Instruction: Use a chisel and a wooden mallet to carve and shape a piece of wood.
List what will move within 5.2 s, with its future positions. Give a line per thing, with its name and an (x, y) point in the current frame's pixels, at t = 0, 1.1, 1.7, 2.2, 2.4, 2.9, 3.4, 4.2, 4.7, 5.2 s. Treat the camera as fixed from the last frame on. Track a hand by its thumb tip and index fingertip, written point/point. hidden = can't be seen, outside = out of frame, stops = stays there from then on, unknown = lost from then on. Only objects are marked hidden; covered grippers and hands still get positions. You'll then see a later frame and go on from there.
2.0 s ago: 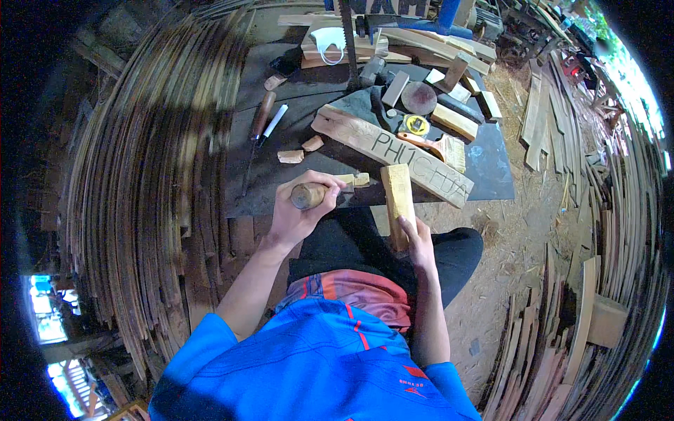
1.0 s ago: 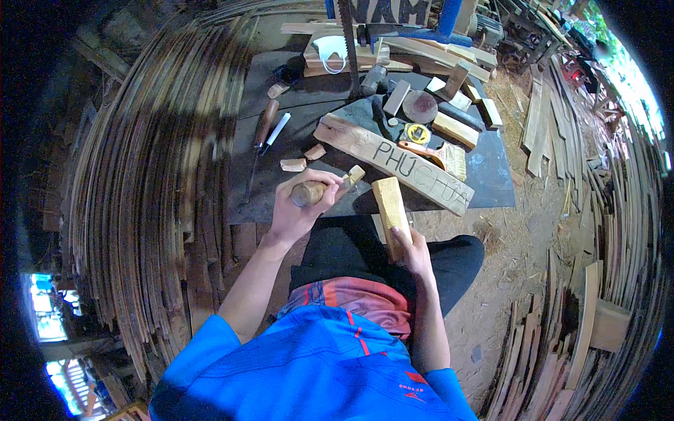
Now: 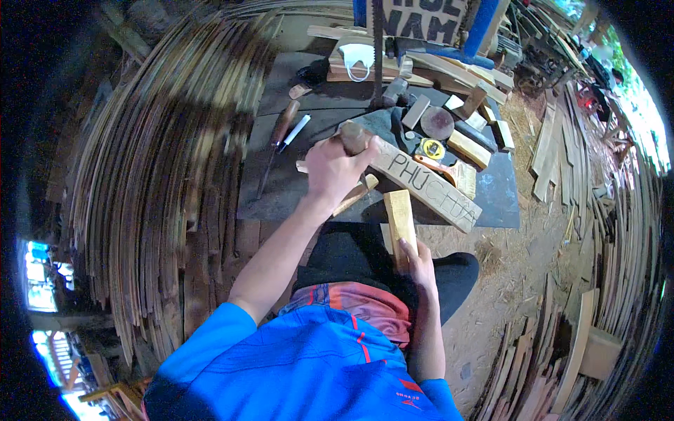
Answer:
chisel with round wooden handle: (353, 140) (359, 145) (383, 144) (390, 149) (392, 150) (400, 151) (384, 161) (278, 156) (237, 163) (313, 189)
rectangular wooden mallet block: (400, 226) (404, 227) (477, 191) (391, 154) (506, 73) (487, 104) (397, 160) (433, 228) (482, 184) (487, 177)
left hand: (376, 146)/(352, 153) (375, 147)/(362, 147) (397, 154)/(368, 133) (401, 157)/(376, 135) (407, 160)/(383, 135) (413, 163)/(390, 139) (401, 167)/(382, 147) (294, 142)/(298, 155) (258, 171)/(254, 183) (329, 197)/(310, 186)
right hand: (403, 240)/(397, 245) (409, 237)/(403, 244) (466, 214)/(483, 195) (440, 176)/(459, 155) (494, 139)/(517, 127) (461, 161)/(480, 140) (432, 190)/(450, 166) (438, 252)/(450, 243) (481, 208)/(502, 195) (487, 199)/(503, 187)

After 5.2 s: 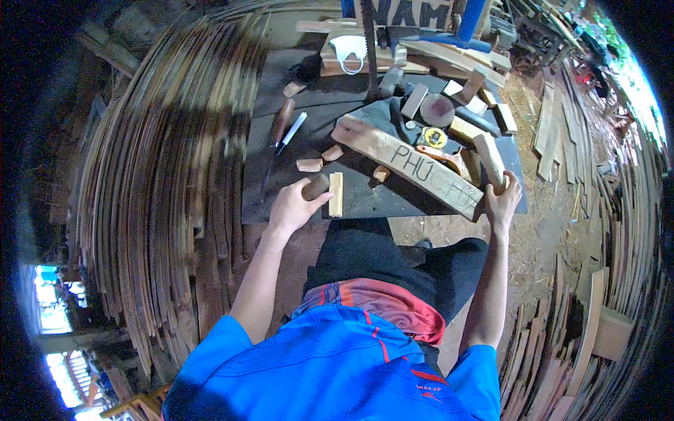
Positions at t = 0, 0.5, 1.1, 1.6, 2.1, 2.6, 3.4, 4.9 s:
chisel with round wooden handle: (315, 187) (315, 184) (298, 198) (274, 206) (239, 256) (251, 242) (246, 236) (219, 284)
short pale wooden workpiece: (336, 195) (328, 186) (305, 184) (278, 191) (236, 234) (251, 223) (246, 220) (213, 265)
orange-handled paintbrush: (454, 161) (454, 161) (442, 157) (445, 104) (302, 218) (305, 225) (343, 188) (267, 150)
left hand: (332, 195)/(312, 184) (324, 196)/(310, 178) (304, 200)/(294, 194) (286, 207)/(266, 206) (251, 248)/(237, 257) (264, 240)/(251, 248) (257, 234)/(245, 240) (228, 276)/(222, 283)
right hand: (491, 184)/(507, 171) (468, 199)/(488, 184) (450, 168)/(444, 156) (447, 119)/(450, 119) (305, 220)/(304, 224) (315, 231)/(320, 228) (344, 195)/(350, 190) (266, 151)/(278, 147)

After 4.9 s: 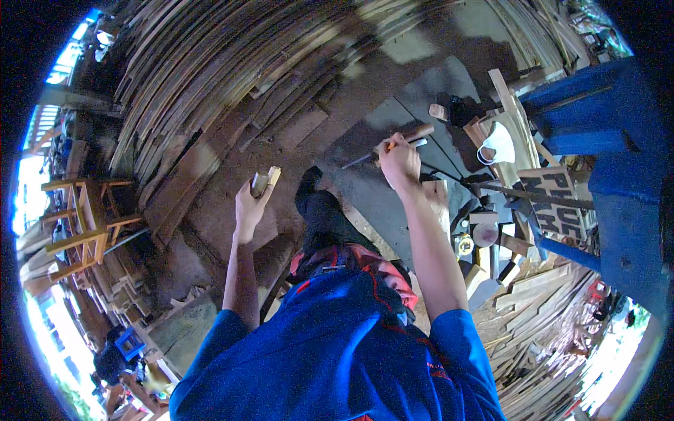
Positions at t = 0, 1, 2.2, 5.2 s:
chisel with round wooden handle: (258, 184) (269, 187) (330, 151) (375, 123)
short pale wooden workpiece: (272, 179) (281, 178) (342, 150) hidden
orange-handled paintbrush: (385, 151) (364, 140) (408, 189) (423, 268)
left hand: (271, 186)/(260, 183) (283, 187)/(274, 182) (340, 158)/(325, 148) (374, 129)/(373, 104)
right hand: (382, 142)/(391, 146) (365, 135)/(371, 138) (418, 198)/(414, 190) (427, 284)/(428, 277)

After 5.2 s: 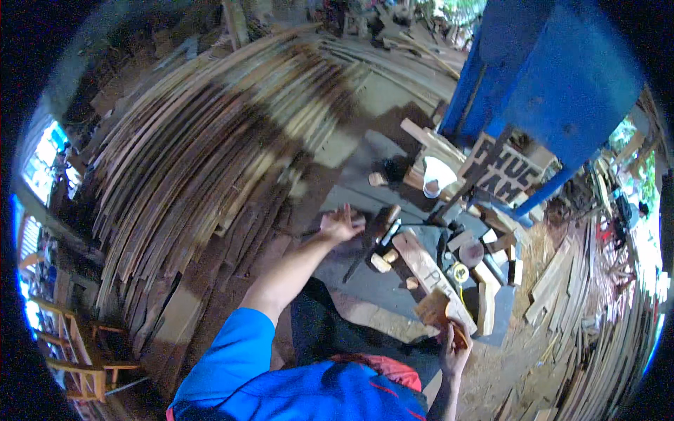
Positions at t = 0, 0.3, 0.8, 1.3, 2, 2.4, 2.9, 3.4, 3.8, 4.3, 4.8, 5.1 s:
chisel with round wooden handle: (354, 219) (387, 238) (386, 243) (382, 231) hidden hidden hidden hidden hidden hidden hidden hidden
small split-off wood chip: (412, 283) (412, 283) (412, 283) (412, 283) (412, 283) (412, 283) (412, 283) (425, 284) (376, 244) (387, 262) stops
orange-handled paintbrush: (441, 316) (460, 331) (439, 318) (421, 313) (403, 296) (426, 333) (450, 345) (439, 335) (427, 311) (432, 323) (429, 319) (431, 318)
left hand: (354, 223)/(348, 204) (389, 243)/(378, 219) (391, 269)/(384, 226) (394, 255)/(381, 219) (367, 255)/(357, 234) (419, 286)/(419, 273) (391, 232)/(382, 220) (427, 292)/(424, 281) (383, 251)/(375, 238) (337, 273)/(335, 266) (326, 285)/(323, 281) (325, 282)/(325, 281)
right hand: (451, 327)/(450, 322) (470, 339)/(467, 335) (443, 324)/(442, 321) (422, 319)/(427, 320) (402, 303)/(411, 302) (428, 340)/(431, 335) (460, 351)/(456, 353) (448, 342)/(447, 340) (434, 319)/(433, 316) (436, 326)/(439, 329) (434, 327)/(436, 326) (443, 326)/(441, 324)

